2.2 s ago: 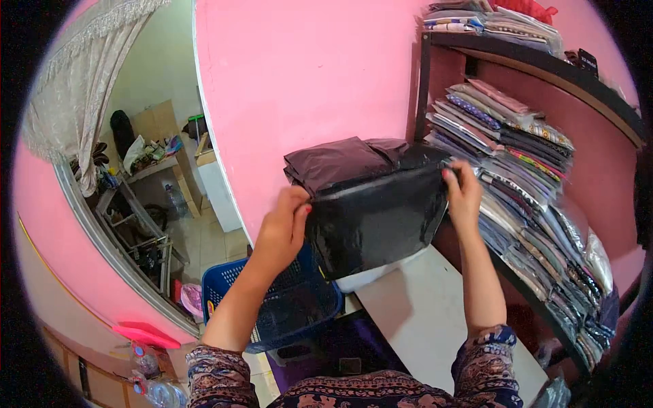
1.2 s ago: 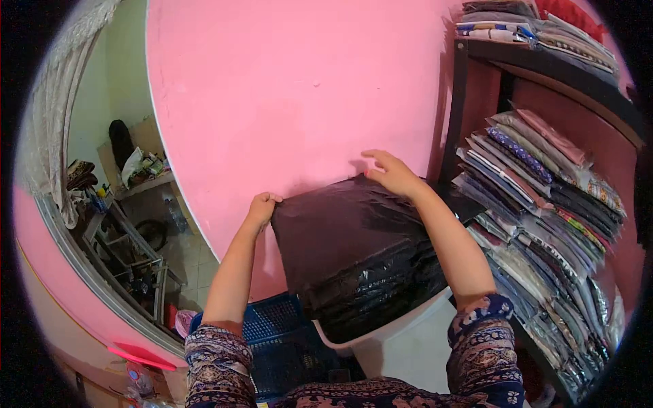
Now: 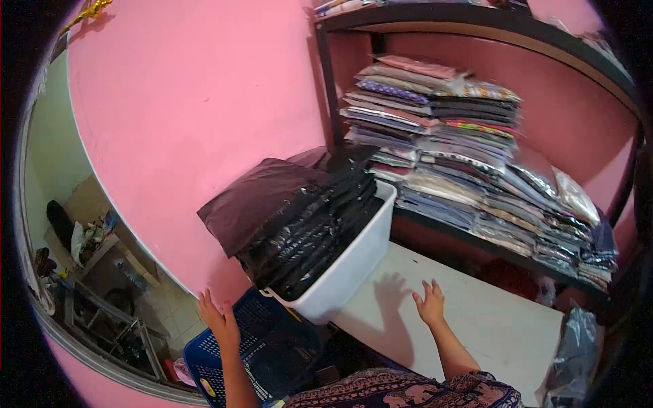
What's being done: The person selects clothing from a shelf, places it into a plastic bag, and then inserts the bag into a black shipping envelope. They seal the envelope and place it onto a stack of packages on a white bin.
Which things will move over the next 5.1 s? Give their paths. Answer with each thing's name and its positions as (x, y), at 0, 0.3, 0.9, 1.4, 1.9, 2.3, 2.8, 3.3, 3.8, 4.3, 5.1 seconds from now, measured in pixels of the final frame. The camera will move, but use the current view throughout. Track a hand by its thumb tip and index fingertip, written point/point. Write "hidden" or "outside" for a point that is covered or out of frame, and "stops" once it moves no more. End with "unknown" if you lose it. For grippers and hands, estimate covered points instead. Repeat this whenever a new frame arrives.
white garment in clear bag: hidden hidden hidden hidden hidden hidden (579, 208) (509, 341) (499, 346) (535, 351) (540, 348)
colorful striped garment in clear bag: hidden hidden hidden hidden (570, 213) (567, 212) (580, 216) (508, 313) (512, 314) (493, 347) (517, 296)
shiny white bagged garment: (576, 197) (576, 197) (576, 197) (576, 197) (576, 197) (570, 191) (581, 194) (579, 215) stops
left hand: (224, 303)/(205, 290) (289, 342)/(263, 327) (420, 349)/(400, 332) (455, 359)/(428, 333) (454, 360)/(425, 334) (452, 361)/(425, 334) (452, 361)/(426, 334) (452, 358)/(428, 334) (486, 356)/(479, 349) (473, 353)/(465, 354) (491, 293)/(491, 291)
right hand: (413, 295)/(424, 282) (433, 332)/(444, 316) (525, 344)/(533, 332) (562, 309)/(565, 299) (581, 220)/(580, 212) (578, 215)/(577, 211) (593, 217)/(597, 212) (520, 368)/(517, 359) (519, 359)/(526, 351) (556, 351)/(560, 346) (549, 289)/(548, 291)

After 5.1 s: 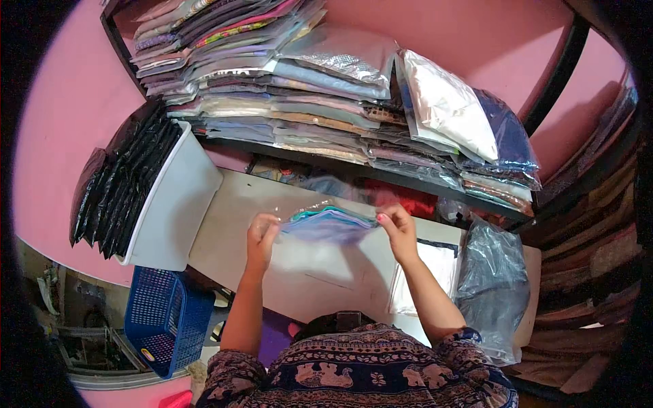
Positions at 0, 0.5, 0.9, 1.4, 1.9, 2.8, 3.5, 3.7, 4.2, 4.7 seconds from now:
white garment in clear bag: (426, 275) (426, 275) (426, 275) (426, 275) (426, 275) (337, 281) (347, 285) (349, 287) (360, 288) (369, 300)
colorful striped garment in clear bag: (325, 224) (334, 250) (335, 249) (333, 246) (343, 282) (376, 275) hidden hidden hidden hidden
clear bag of black envelopes: (493, 289) (493, 289) (493, 289) (493, 289) (493, 289) (493, 289) (493, 289) (493, 289) (509, 312) (510, 308)
left hand: (275, 225)/(278, 221) (295, 278)/(292, 277) (312, 289)/(319, 275) (306, 275)/(308, 262) (298, 236)/(303, 238) (307, 260)/(312, 260) (352, 300)/(348, 273) (352, 302)/(350, 276) (354, 301)/(344, 279) (375, 320)/(365, 304)
right hand: (379, 216)/(380, 218) (376, 269)/(376, 274) (372, 268)/(380, 263) (365, 271)/(366, 259) (381, 250)/(388, 242) (374, 279)/(387, 264) (395, 322)/(413, 311) (426, 357)/(434, 350) (489, 326)/(491, 320) (489, 321)/(491, 319)

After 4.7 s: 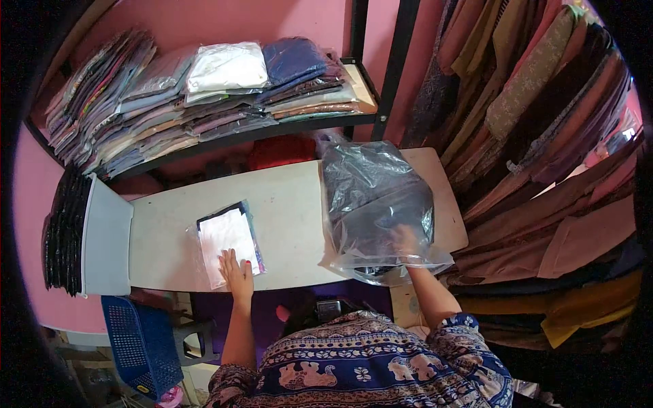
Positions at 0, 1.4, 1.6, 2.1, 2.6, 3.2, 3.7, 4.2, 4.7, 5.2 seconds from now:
black plastic shipping envelope: hidden (134, 230) (143, 242) (166, 248) (164, 249) (164, 249) (164, 249) (162, 249) (150, 246) (137, 242)
white garment in clear bag: (228, 245) (205, 251) (205, 251) (202, 246) (222, 244) (234, 237) (223, 224) (209, 232) (182, 252) (185, 262)
colorful striped garment in clear bag: hidden hidden hidden hidden hidden hidden (216, 210) (212, 244) (184, 262) (200, 244)
clear bag of black envelopes: (380, 206) (368, 200) stops
left hand: (247, 264)/(231, 251) (109, 250)/(101, 245) (123, 281)/(118, 274) (166, 284)/(164, 273) (205, 255)/(194, 245) (220, 240)/(215, 241) (209, 223)/(218, 224) (186, 256)/(181, 256) (156, 249)/(156, 245) (151, 248)/(151, 239)
right hand: (390, 233)/(394, 232) (127, 199)/(121, 193) (143, 225)/(133, 223) (209, 220)/(209, 209) (241, 238)/(258, 225) (246, 227)/(248, 213) (232, 241)/(229, 215) (222, 241)/(214, 224) (196, 258)/(185, 246) (178, 253)/(177, 246)

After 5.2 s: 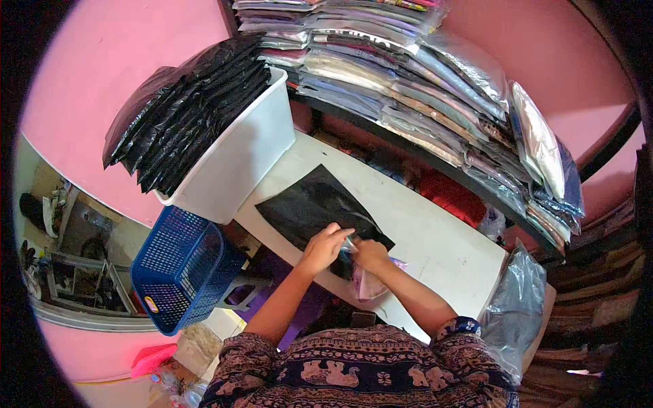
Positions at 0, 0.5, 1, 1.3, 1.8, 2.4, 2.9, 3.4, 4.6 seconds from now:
black plastic shipping envelope: (318, 212) (320, 213) (324, 215) (325, 218) (345, 251) (376, 200) (362, 241) (359, 235) (356, 237)
white garment in clear bag: (365, 273) (334, 273) (343, 273) (344, 273) (341, 267) hidden hidden hidden hidden
colorful striped garment in clear bag: (393, 265) hidden hidden hidden (351, 276) hidden hidden hidden hidden
left hand: (342, 239)/(351, 229) (305, 265)/(305, 253) (307, 269)/(305, 266) (305, 265)/(306, 262) (295, 258)/(299, 258) (301, 223)/(298, 227) (329, 249)/(317, 234) (358, 245)/(350, 223) (319, 209)/(302, 197)
right hand: (355, 254)/(355, 242) (352, 265)/(353, 263) (369, 255)/(367, 249) (370, 252)/(374, 252) (409, 237)/(413, 240) (447, 215)/(455, 223) (395, 253)/(404, 240) unknown

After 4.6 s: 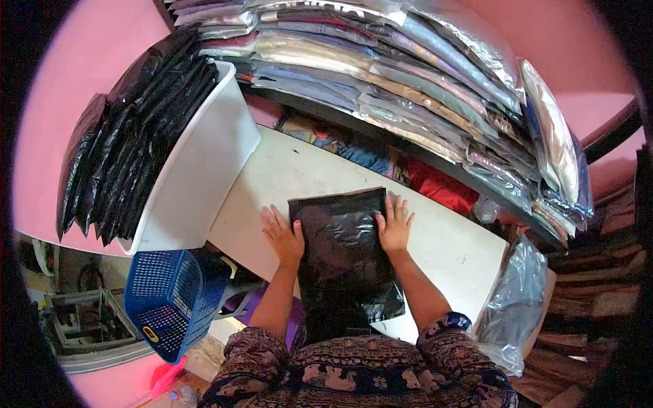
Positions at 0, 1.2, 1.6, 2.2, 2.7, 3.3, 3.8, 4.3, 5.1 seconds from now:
black plastic shipping envelope: (342, 250) (347, 256) (346, 256) (346, 247) (343, 245) (343, 243) (339, 246) (305, 234) (137, 43)
left hand: (296, 222)/(275, 211) (296, 319)/(297, 296) (309, 321)/(317, 315) (307, 286)/(303, 284) (330, 303)/(327, 280) (315, 291)/(321, 273) (299, 292)/(306, 275) (206, 255)/(209, 238) (59, 80)/(67, 68)
right hand: (380, 215)/(389, 198) (415, 294)/(406, 283) (406, 306)/(391, 299) (396, 277)/(395, 274) (391, 268)/(398, 269) (381, 282)/(372, 267) (391, 278)/(392, 270) (380, 163)/(376, 156) outside

